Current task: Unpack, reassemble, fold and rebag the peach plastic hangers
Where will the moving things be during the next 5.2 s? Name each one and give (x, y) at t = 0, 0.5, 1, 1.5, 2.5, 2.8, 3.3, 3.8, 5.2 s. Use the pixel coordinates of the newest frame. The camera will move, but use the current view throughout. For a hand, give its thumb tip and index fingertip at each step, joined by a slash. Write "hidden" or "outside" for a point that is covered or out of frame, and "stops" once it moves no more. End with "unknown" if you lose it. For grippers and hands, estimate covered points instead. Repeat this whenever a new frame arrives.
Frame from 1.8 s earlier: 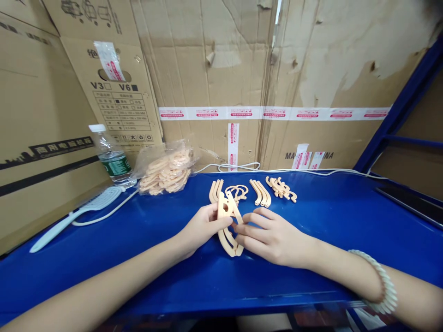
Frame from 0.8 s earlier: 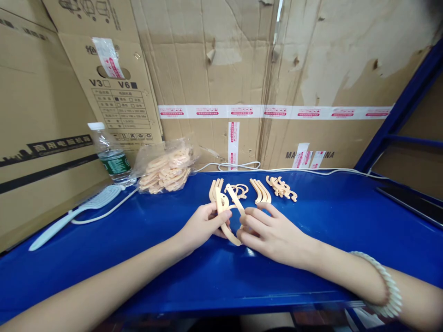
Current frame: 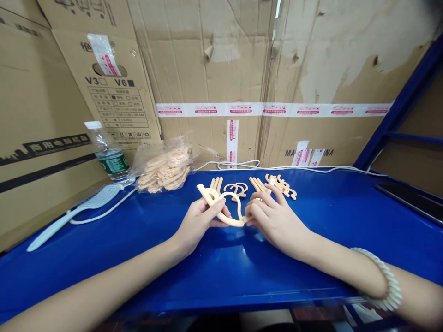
peach plastic hanger arm: (217, 212) (212, 212) (210, 209) (212, 210) (221, 214) (222, 207) (234, 216) (218, 245) (219, 222)
peach plastic hanger arm: (256, 210) (266, 197) (260, 181) (263, 184) (265, 189) stops
peach plastic hanger hook: (235, 197) (228, 198) (226, 197) (227, 198) (249, 229) (242, 223) (271, 238) hidden (231, 209)
small peach plastic clip: (213, 194) (206, 194) (203, 193) (206, 194) (233, 192) (241, 190) (242, 218) (246, 227) hidden
left hand: (229, 199)/(227, 211) (219, 196)/(219, 206) (213, 197)/(216, 202) (216, 196)/(218, 203) (231, 207)/(234, 205) (228, 206)/(235, 205) (230, 218)/(236, 215) (230, 217)/(234, 224) (226, 199)/(220, 199)
right hand: (248, 214)/(250, 220) (253, 215)/(253, 224) (259, 195)/(251, 198) (256, 198)/(250, 197) (251, 216)/(237, 205) (252, 204)/(240, 199) (242, 218)/(243, 226) (239, 226)/(250, 241) (239, 243)/(232, 232)

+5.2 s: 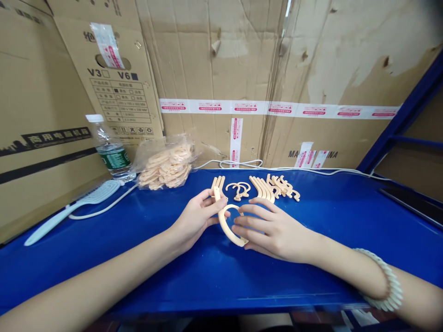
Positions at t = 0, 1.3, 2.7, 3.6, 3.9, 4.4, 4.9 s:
peach plastic hanger arm: (223, 221) (224, 214) (209, 214) (209, 190) (207, 191) (209, 187) (209, 186)
peach plastic hanger hook: (235, 208) (263, 206) (264, 209) (252, 192) (242, 187) (245, 185) (247, 186)
left hand: (231, 199)/(224, 198) (222, 193)/(209, 180) (240, 235)/(234, 240) (204, 197)/(216, 198) (204, 199)/(219, 194) (211, 202)/(220, 197) (220, 211)/(226, 202)
right hand: (243, 244)/(235, 232) (246, 238)/(249, 229) (244, 245)/(251, 238) (244, 200)/(246, 201) (234, 195)/(235, 194) (250, 186)/(248, 187) (258, 178)/(257, 183)

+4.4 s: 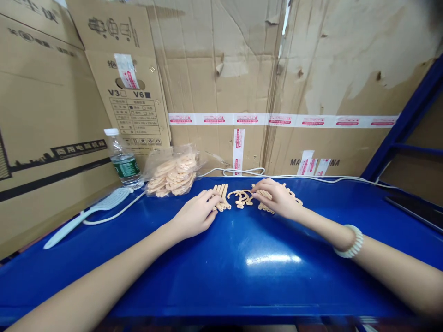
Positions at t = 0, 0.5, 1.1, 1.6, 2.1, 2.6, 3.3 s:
left hand: (216, 210)/(224, 205) (224, 218)/(230, 210) (234, 233)/(232, 205) stops
right hand: (253, 195)/(251, 195) (260, 186)/(260, 191) (258, 194)/(256, 198) (241, 222)/(233, 210) (251, 206)/(248, 202) (257, 196)/(261, 197) (279, 199)/(272, 193)

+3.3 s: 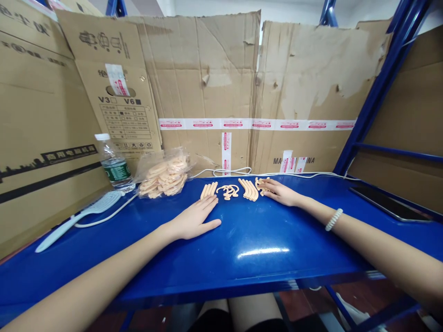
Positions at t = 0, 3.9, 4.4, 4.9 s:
left hand: (221, 222)/(219, 201) (207, 200)/(210, 190) (202, 203)/(209, 192) (201, 203)/(208, 193)

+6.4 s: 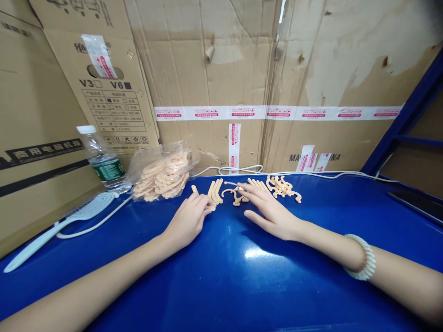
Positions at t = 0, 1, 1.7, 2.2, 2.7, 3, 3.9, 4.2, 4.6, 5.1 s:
peach plastic hanger arm: (201, 199) (232, 219) (209, 199) (205, 221) (207, 227) (208, 233) (207, 232) (207, 231) (209, 234) (210, 233)
peach plastic hanger hook: (242, 192) (242, 192) (243, 192) (251, 199) (252, 201) (251, 202) (252, 203) (251, 203) (252, 205) (256, 210)
left hand: (210, 207)/(213, 210) (224, 225)/(216, 225) (225, 213)/(218, 205) (231, 230)/(219, 225) (235, 235)/(223, 230) (237, 242)/(227, 235) (238, 235)/(225, 234) (238, 235)/(226, 233) (240, 239)/(226, 237) (243, 241)/(228, 241)
right hand: (245, 214)/(234, 193) (261, 204)/(254, 196) (255, 205)/(255, 201) (247, 223)/(248, 217) (244, 228)/(244, 224) (241, 227)/(242, 226) (242, 225)/(244, 226) (241, 226)/(243, 228) (239, 229)/(243, 230) (238, 230)/(247, 231)

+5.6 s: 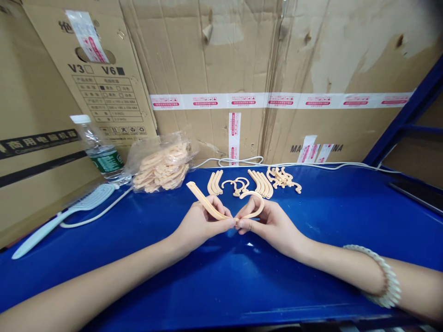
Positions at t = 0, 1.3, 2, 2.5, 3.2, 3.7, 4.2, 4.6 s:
peach plastic hanger arm: (208, 206) (206, 204) (205, 203) (205, 204) (213, 200) (211, 201) (203, 195) (218, 198)
peach plastic hanger hook: (261, 202) (231, 192) (228, 197) (224, 203) (231, 200) (233, 196) (223, 184) (247, 177)
peach plastic hanger arm: (257, 181) (260, 180) (238, 184) (256, 188) (253, 195) (249, 195) (257, 196) (269, 197)
left hand: (239, 222)/(220, 216) (238, 216)/(233, 216) (238, 218)/(232, 214) (239, 220)/(234, 217) (241, 223)/(234, 218) (243, 222)/(232, 218) (231, 205)/(225, 207) (215, 195)/(213, 193)
right hand: (235, 226)/(247, 223) (259, 185)/(254, 187) (249, 203)/(248, 185) (244, 208)/(245, 203) (240, 217)/(242, 210) (237, 219)/(244, 214) (254, 205)/(256, 194) (275, 200)/(276, 198)

